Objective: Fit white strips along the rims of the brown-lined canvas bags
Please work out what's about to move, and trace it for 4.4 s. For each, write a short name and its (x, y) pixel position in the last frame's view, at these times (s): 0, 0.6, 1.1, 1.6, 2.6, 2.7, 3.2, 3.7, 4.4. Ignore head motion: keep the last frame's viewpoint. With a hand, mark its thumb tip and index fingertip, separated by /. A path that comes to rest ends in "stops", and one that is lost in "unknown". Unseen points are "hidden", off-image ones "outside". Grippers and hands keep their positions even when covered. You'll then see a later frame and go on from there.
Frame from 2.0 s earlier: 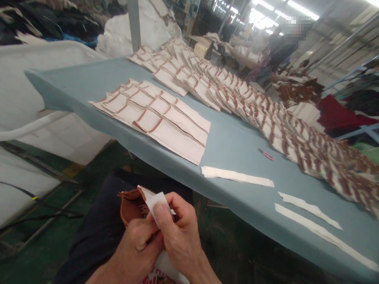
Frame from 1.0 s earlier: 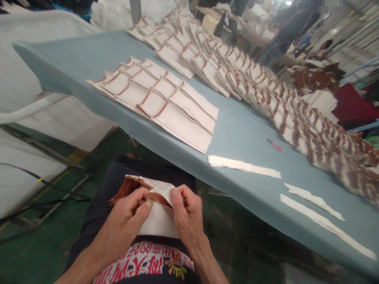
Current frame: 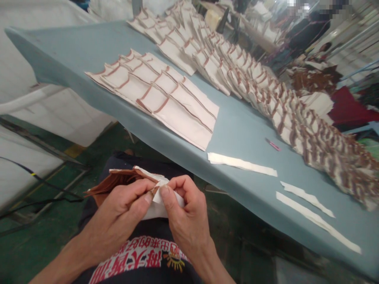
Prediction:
brown-lined canvas bag: (136, 191) (139, 190) (139, 190) (137, 201) (143, 210) (143, 210) (134, 210) (142, 217) (137, 221)
white fabric strip: (165, 193) (166, 192) (166, 194) (157, 205) (156, 219) (156, 217) (150, 238) (141, 233) (150, 248)
left hand: (156, 190)/(161, 207) (153, 189)/(157, 203) (157, 188)/(158, 202) (150, 193)/(150, 212) (146, 195)/(137, 208) (146, 194)/(137, 207) (141, 191)/(138, 212) (128, 197)/(150, 199) unknown
right hand: (160, 186)/(165, 198) (160, 183)/(162, 194) (159, 184)/(162, 196) (144, 186)/(157, 196) (149, 191)/(159, 196) (146, 191)/(160, 194) (121, 208)/(151, 196) (114, 220)/(167, 205) (152, 208)/(155, 219)

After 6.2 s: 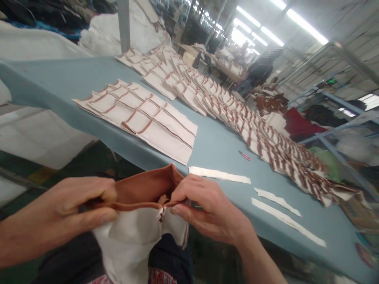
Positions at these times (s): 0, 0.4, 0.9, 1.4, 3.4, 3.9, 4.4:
brown-lined canvas bag: (141, 225) (138, 221) (122, 240) (120, 243) (113, 237) (112, 238) (141, 219)
right hand: (162, 207)/(165, 213) (156, 202)/(163, 209) (136, 217)/(151, 208) (137, 208)/(153, 203) (142, 194)/(141, 199) (118, 211)/(134, 188) (133, 185)/(139, 173)

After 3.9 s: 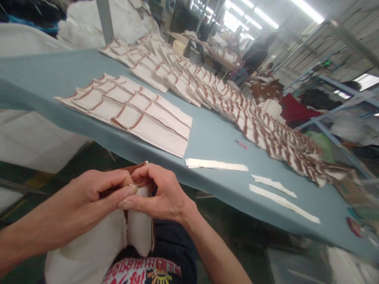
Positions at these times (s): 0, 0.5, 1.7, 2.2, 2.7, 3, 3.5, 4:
brown-lined canvas bag: (110, 233) (138, 213) (155, 192) (150, 188) (145, 183) (143, 187) (146, 187) (165, 191)
right hand: (113, 206)/(129, 183) (128, 180)/(134, 169) (193, 169)/(195, 168) (184, 164)/(188, 164) (192, 160)/(190, 167) (196, 156)/(196, 166) (202, 155)/(201, 165) (202, 155)/(200, 164)

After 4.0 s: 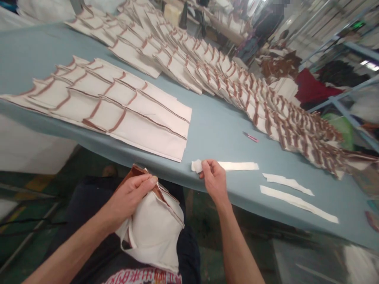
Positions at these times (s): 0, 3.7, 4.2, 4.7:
brown-lined canvas bag: (153, 221) outside outside outside
left hand: (163, 177)/(153, 196) (70, 281)/outside unknown
right hand: (201, 159)/(200, 168) outside (113, 265)/(127, 260) outside

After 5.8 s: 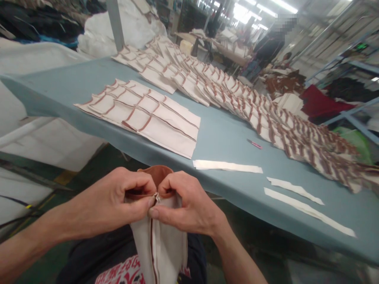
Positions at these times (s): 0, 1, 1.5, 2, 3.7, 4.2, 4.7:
brown-lined canvas bag: (160, 227) (157, 237) (154, 235) (153, 229) (140, 235) (148, 237) (153, 229)
left hand: (148, 198)/(138, 210) (140, 196)/(138, 207) (137, 197)/(135, 213) (144, 196)/(138, 208) (135, 207)/(125, 230) (145, 206)/(133, 226) (145, 217)/(134, 231)
right hand: (143, 210)/(165, 202) (156, 199)/(157, 205) (150, 205)/(159, 208) (152, 200)/(155, 205) (150, 218)/(150, 222) (156, 215)/(156, 221) (159, 220)/(164, 229)

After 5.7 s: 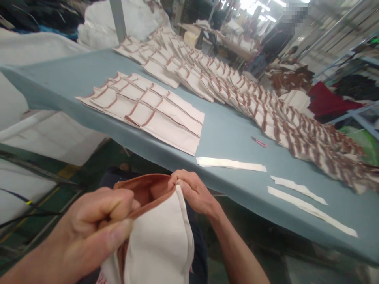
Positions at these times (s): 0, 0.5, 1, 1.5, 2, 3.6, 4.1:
brown-lined canvas bag: (153, 233) (157, 237) (157, 233) (170, 228) (170, 226) (168, 227) (166, 230)
left hand: (134, 216)/(98, 229) (117, 214)/(92, 228) (132, 210)/(116, 228) (143, 201)/(121, 226) (137, 210)/(125, 232) (157, 213)/(150, 235) (152, 213)/(145, 235)
right hand: (172, 178)/(171, 194) (173, 181)/(183, 191) (169, 180)/(178, 188) (190, 175)/(194, 186) (188, 183)/(191, 192) (152, 241)/(173, 216) (147, 234)/(167, 219)

